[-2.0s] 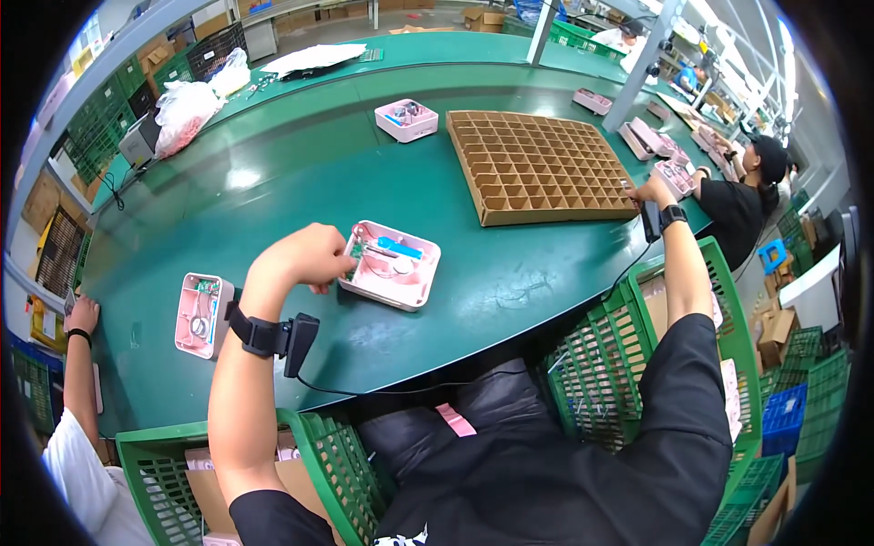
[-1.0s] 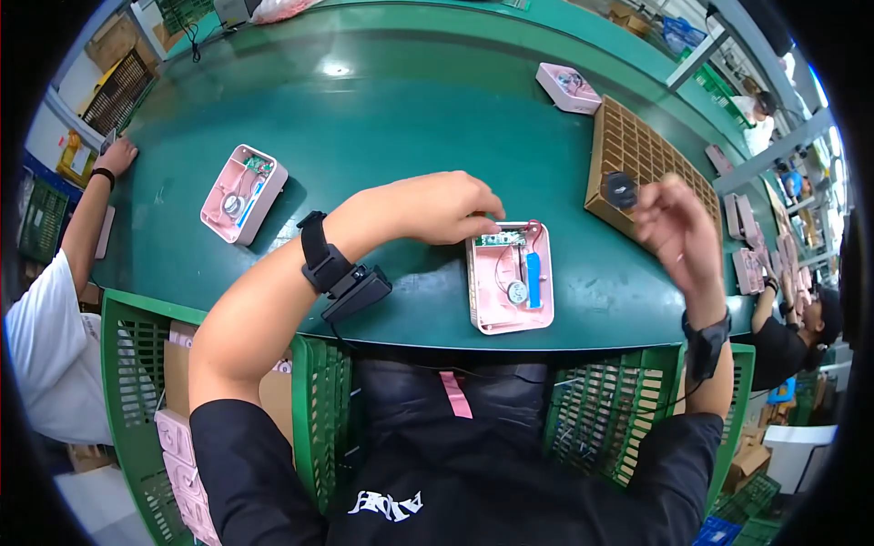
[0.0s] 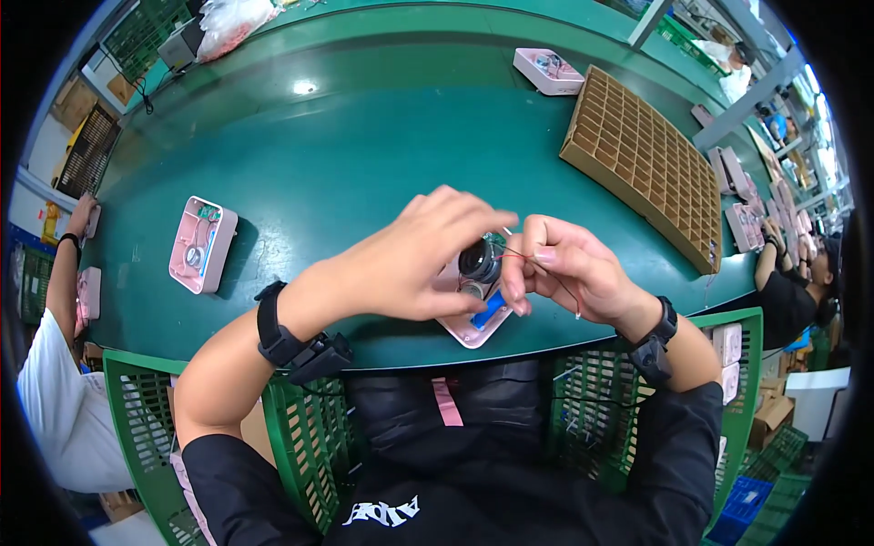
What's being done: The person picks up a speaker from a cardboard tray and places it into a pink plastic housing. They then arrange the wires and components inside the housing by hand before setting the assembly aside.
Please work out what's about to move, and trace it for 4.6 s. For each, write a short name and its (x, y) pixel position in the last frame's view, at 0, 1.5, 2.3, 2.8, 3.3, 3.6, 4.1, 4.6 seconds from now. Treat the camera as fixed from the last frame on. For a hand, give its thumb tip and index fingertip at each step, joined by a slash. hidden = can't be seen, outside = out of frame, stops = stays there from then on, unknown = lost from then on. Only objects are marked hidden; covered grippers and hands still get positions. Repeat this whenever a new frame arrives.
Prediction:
pink plastic housing: (478, 298) (478, 298) (478, 298) (478, 298) (495, 290) (484, 293) stops
round black speaker with wires: (479, 259) (456, 253) (457, 248) (472, 279) (492, 255) (488, 260) (496, 257) (477, 256)
cardboard tray with grid dividers: (645, 164) (676, 193) (614, 164) stops
left hand: (479, 280)/(499, 223) (465, 284)/(480, 246) (477, 283)/(484, 236) (493, 311)/(491, 234) (446, 289)/(433, 270) (442, 266)/(434, 260) (470, 274)/(481, 254) (462, 268)/(462, 254)
right hand: (541, 241)/(544, 267) (623, 196)/(617, 177) (589, 251)/(582, 229) (499, 302)/(492, 257) (505, 280)/(510, 245) (503, 285)/(506, 253) (495, 275)/(500, 247) (495, 298)/(496, 231)

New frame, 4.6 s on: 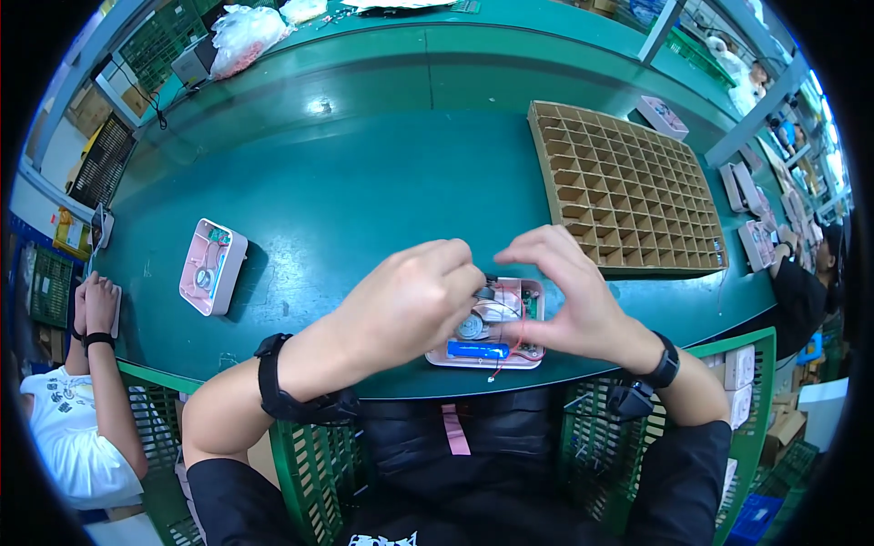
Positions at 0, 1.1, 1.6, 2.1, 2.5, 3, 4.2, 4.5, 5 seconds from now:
pink plastic housing: (486, 324) (482, 325) (474, 305) (474, 305) (461, 310) (453, 317) (434, 328) (498, 163) (570, 93)
pink plastic housing: (213, 266) (213, 266) (213, 266) (213, 266) (213, 266) (213, 266) (213, 266) (213, 266) (223, 240)
round black speaker with wires: (483, 291) (472, 292) (489, 266) (495, 266) (492, 268) hidden (485, 270) hidden hidden
left hand: (469, 302)/(469, 289) (456, 310)/(453, 296) (420, 295)/(433, 277) (452, 348)/(475, 324) (449, 337)/(464, 315) (447, 329)/(463, 314) (289, 209)/(276, 192) (297, 216)/(279, 208) (319, 213)/(289, 212)
right hand: (501, 332)/(504, 265) (509, 343)/(488, 309) (516, 314)/(501, 300) (510, 313)/(503, 305) (501, 334)/(497, 325) (497, 329)/(496, 319) (483, 357)/(457, 337) (469, 174)/(453, 161) (702, 194)/(711, 195)

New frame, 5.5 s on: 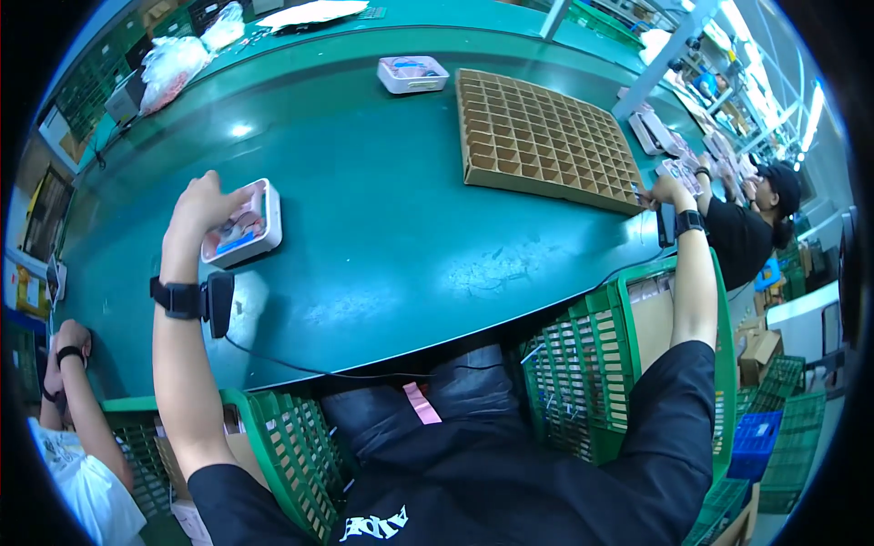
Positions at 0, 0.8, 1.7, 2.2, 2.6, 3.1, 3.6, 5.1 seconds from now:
pink plastic housing: (242, 224) (349, 236) (355, 238) (359, 237) (360, 234) (379, 242) (389, 263) (389, 263)
round black speaker with wires: hidden hidden (498, 116) (493, 167) (509, 219) (514, 223) (377, 228) (399, 223)
cardboard tray with grid dividers: (546, 139) (549, 146) (561, 139) (574, 149) (558, 155) (544, 144) stops
left hand: (245, 185)/(221, 189) (321, 220)/(300, 232) (327, 222)/(313, 232) (330, 220)/(314, 228) (333, 220)/(317, 227) (349, 225)/(339, 227) (412, 258)/(408, 199) (383, 234)/(385, 215)
right hand: (645, 194)/(657, 193) (653, 167)/(655, 175) (551, 94)/(537, 108) (532, 142)/(538, 155) (539, 185)/(549, 195) (551, 179)/(565, 193) (444, 179)/(438, 183) (399, 249)/(401, 220)

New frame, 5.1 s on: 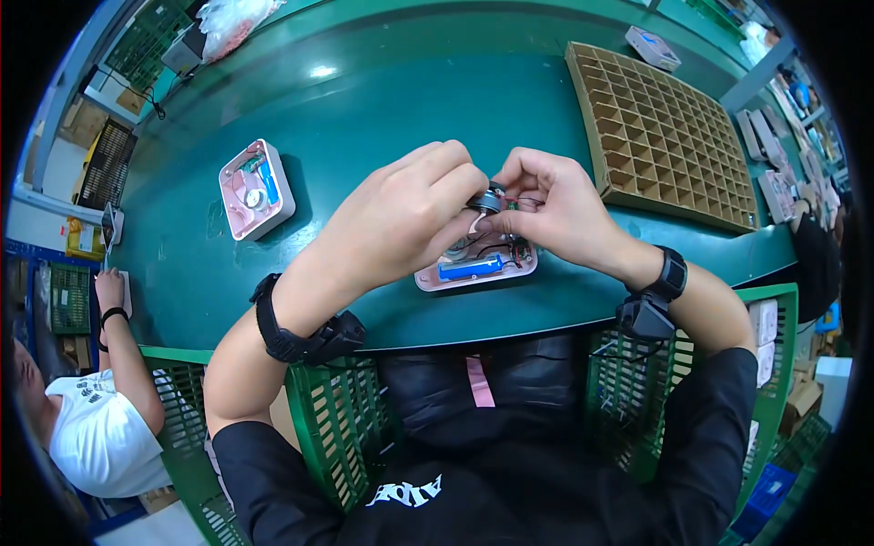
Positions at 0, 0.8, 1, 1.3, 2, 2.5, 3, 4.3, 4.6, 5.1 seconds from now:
pink plastic housing: (475, 250) (475, 236) (478, 236) (477, 234) (466, 217) (473, 215) (436, 218) (398, 240) (315, 283) (429, 26)
pink plastic housing: (255, 190) (255, 190) (255, 190) (255, 190) (255, 190) (255, 190) (255, 190) (255, 190) (255, 190) (284, 188)
round black speaker with wires: (488, 199) (445, 212) (448, 214) (448, 214) (471, 185) (466, 183) (472, 171) hidden hidden hidden
left hand: (468, 211)/(474, 191) (428, 221)/(428, 211) (429, 223)/(431, 213) (429, 218)/(425, 210) (430, 248)/(481, 176) (466, 263)/(496, 241) (455, 248)/(471, 231) (456, 236)/(474, 230) (356, 129)/(350, 121) (298, 128)/(276, 158)
right hand: (484, 227)/(490, 193) (491, 296)/(480, 176) (494, 295)/(482, 177) (520, 258)/(497, 169) (532, 255)/(521, 239) (524, 219)/(513, 208) (510, 239)/(499, 228) (515, 244)/(517, 228) (484, 264)/(466, 234) (492, 82)/(474, 50)

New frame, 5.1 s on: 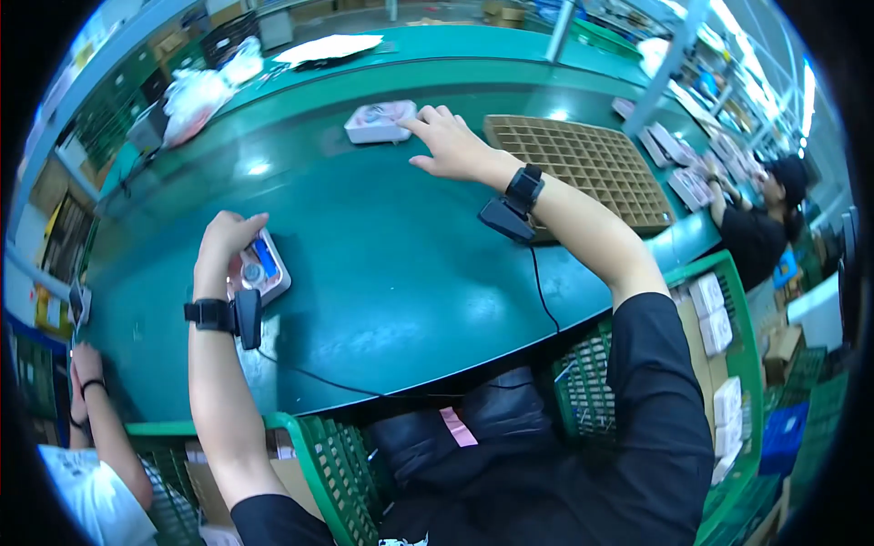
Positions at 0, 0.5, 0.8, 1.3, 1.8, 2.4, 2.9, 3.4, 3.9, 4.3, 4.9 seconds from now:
pink plastic housing: (381, 121) (506, 114) stops
pink plastic housing: (255, 269) (332, 272) (374, 270) (392, 270) (410, 256) (438, 273) (438, 273) (447, 281) (454, 297) stops
round black speaker with wires: hidden hidden hidden hidden (507, 167) (443, 275) (424, 298) (459, 244) (450, 259) (450, 252) (433, 275)
left hand: (263, 214)/(244, 242) (320, 223)/(296, 263) (350, 244)/(321, 279) (358, 268)/(334, 290) (385, 283)/(361, 267) (431, 293)/(448, 236) (442, 308)/(434, 228) (418, 307)/(413, 285) (425, 283)/(425, 260) (441, 265)/(442, 248) (427, 283)/(423, 269)
right hand: (422, 161)/(406, 135) (661, 207)/(667, 204) (664, 216)/(669, 219) (689, 216)/(688, 213) (548, 160)/(564, 156) (480, 258)/(494, 242) (440, 308)/(417, 278) (475, 262)/(463, 234) (464, 279)/(456, 256) (461, 269)/(454, 249) (487, 258)/(478, 240)

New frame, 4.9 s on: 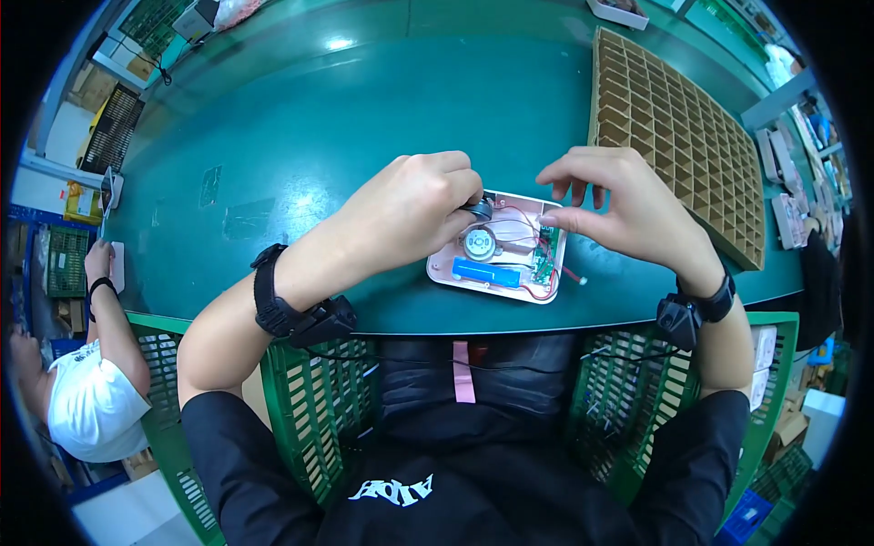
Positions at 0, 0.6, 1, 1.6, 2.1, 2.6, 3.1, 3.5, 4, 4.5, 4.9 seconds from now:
pink plastic housing: (497, 247) (500, 246) (502, 240) (488, 222) (484, 224) (478, 227) (481, 223) (482, 224) (491, 218) stops
round black speaker with wires: (479, 210) (485, 213) (494, 202) (506, 187) (504, 192) (500, 197) (502, 193) (503, 190) (505, 187) hidden hidden
left hand: (470, 218)/(467, 200) (471, 217)/(469, 202) (472, 288)/(504, 270) (457, 273)/(497, 255) (448, 268)/(466, 252) (459, 276)/(459, 254) (463, 289)/(464, 254) (467, 291)/(470, 252) (469, 292)/(460, 259) (468, 306)/(454, 271) (473, 298)/(452, 270)
right hand: (554, 211)/(549, 184) (599, 239)/(564, 248) (559, 245)/(542, 240) (519, 226)/(498, 211) (522, 228)/(493, 218) (528, 243)/(507, 236) (519, 255)/(513, 245) (516, 258)/(511, 247) (508, 267)/(511, 254) (497, 273)/(500, 258) (491, 273)/(494, 257)

